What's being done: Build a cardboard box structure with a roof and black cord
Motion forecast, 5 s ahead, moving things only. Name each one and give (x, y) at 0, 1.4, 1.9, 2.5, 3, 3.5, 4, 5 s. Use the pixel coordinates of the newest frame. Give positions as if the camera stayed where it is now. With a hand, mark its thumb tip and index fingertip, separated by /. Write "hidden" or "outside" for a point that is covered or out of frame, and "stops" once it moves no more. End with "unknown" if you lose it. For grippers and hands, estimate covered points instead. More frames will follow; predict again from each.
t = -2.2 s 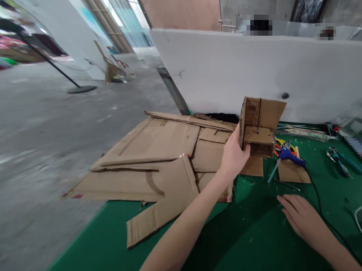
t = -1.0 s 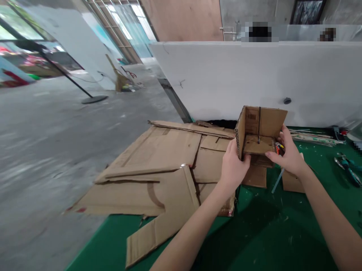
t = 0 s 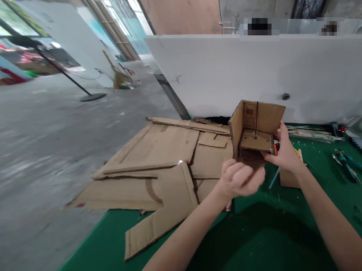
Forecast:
left hand: (258, 168)/(263, 171) (268, 161)/(264, 156) (269, 161)/(267, 162) (270, 163)/(268, 166) (273, 160)/(268, 165) stops
right hand: (261, 153)/(276, 118) (260, 156)/(274, 120) (331, 94)/(299, 129) (318, 98)/(291, 129) (319, 98)/(292, 129) (312, 99)/(291, 134) (304, 101)/(291, 138) (319, 114)/(289, 140)

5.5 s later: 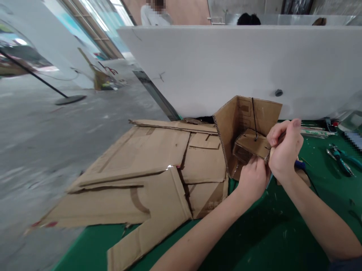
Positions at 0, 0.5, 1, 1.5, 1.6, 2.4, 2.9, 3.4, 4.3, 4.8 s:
thin wooden stick: hidden hidden hidden hidden hidden (275, 150) (275, 147) (273, 147) (270, 147) (273, 176)
left hand: (266, 164)/(265, 165) (266, 164)/(267, 166) (268, 166)/(267, 168) (269, 166)/(267, 163) (270, 164)/(268, 162) (267, 158)/(262, 176) (266, 157)/(262, 175) (266, 154)/(261, 172) (262, 153)/(257, 172) (263, 155)/(257, 173)
right hand: (298, 119)/(276, 141) (290, 113)/(283, 139) (291, 113)/(282, 139) (285, 113)/(272, 129) (288, 113)/(273, 130) (324, 108)/(293, 133) (325, 108)/(290, 131) (319, 108)/(286, 130) (324, 111)/(285, 132) (309, 136)/(292, 147)

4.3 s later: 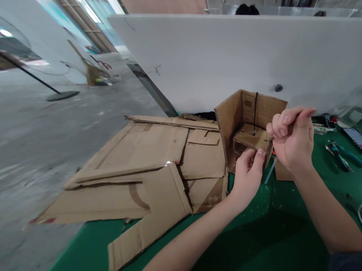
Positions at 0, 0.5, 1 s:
thin wooden stick: (270, 141) (273, 170) (275, 196)
left hand: (262, 148)/(257, 167) (263, 150)/(256, 168) (268, 153)/(262, 167)
right hand: (326, 103)/(286, 126) (311, 129)/(293, 140) (289, 179)/(284, 180)

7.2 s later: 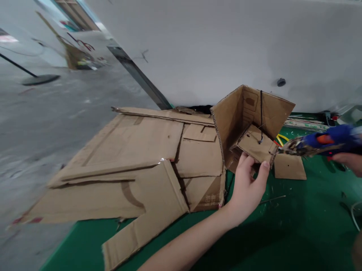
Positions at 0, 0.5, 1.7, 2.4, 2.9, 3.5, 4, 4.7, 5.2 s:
blue hot glue gun: (298, 146) (293, 150) (287, 155) hidden hidden hidden hidden hidden hidden
thin wooden stick: (274, 199) (274, 199) (296, 153) hidden hidden (272, 155) (268, 155) (273, 155) (273, 154)
left hand: (267, 161)/(265, 170) (265, 158)/(266, 160) (256, 152)/(258, 165) (254, 150)/(253, 166) (252, 153)/(252, 169) (255, 151)/(254, 167) (256, 151)/(259, 164) stops

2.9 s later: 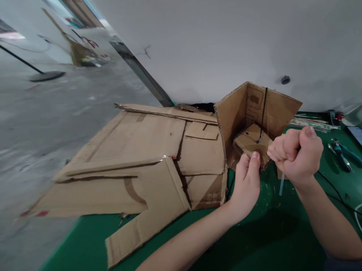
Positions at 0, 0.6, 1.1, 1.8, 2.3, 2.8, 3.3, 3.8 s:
left hand: (255, 152)/(255, 169) (259, 150)/(257, 166) (260, 151)/(262, 164) (260, 151)/(260, 165) (261, 153)/(263, 165) (260, 153)/(262, 168) (260, 152)/(261, 170) (258, 150)/(256, 168)
right hand: (315, 118)/(295, 162) (340, 108)/(308, 154) (329, 104)/(304, 152) (338, 103)/(317, 148) (317, 104)/(309, 152) (326, 118)/(311, 162) (325, 124)/(319, 153) (324, 113)/(316, 145)

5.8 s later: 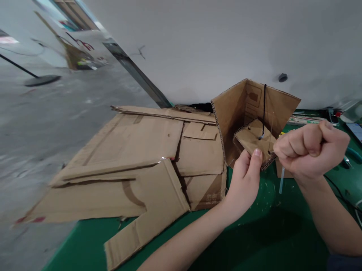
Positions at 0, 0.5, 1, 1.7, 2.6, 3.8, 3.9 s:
thin wooden stick: (273, 152) (275, 153) (277, 153) (279, 157) hidden hidden hidden
left hand: (258, 147)/(256, 166) (259, 147)/(260, 163) (260, 148)/(257, 164) (263, 150)/(266, 160) (263, 150)/(264, 164) (271, 154)/(276, 154) (270, 153)/(274, 153)
right hand: (322, 120)/(316, 149) (308, 116)/(302, 155) (317, 99)/(311, 136) (316, 99)/(311, 137) (338, 121)/(327, 158) (313, 120)/(311, 142) (284, 140)/(289, 144)

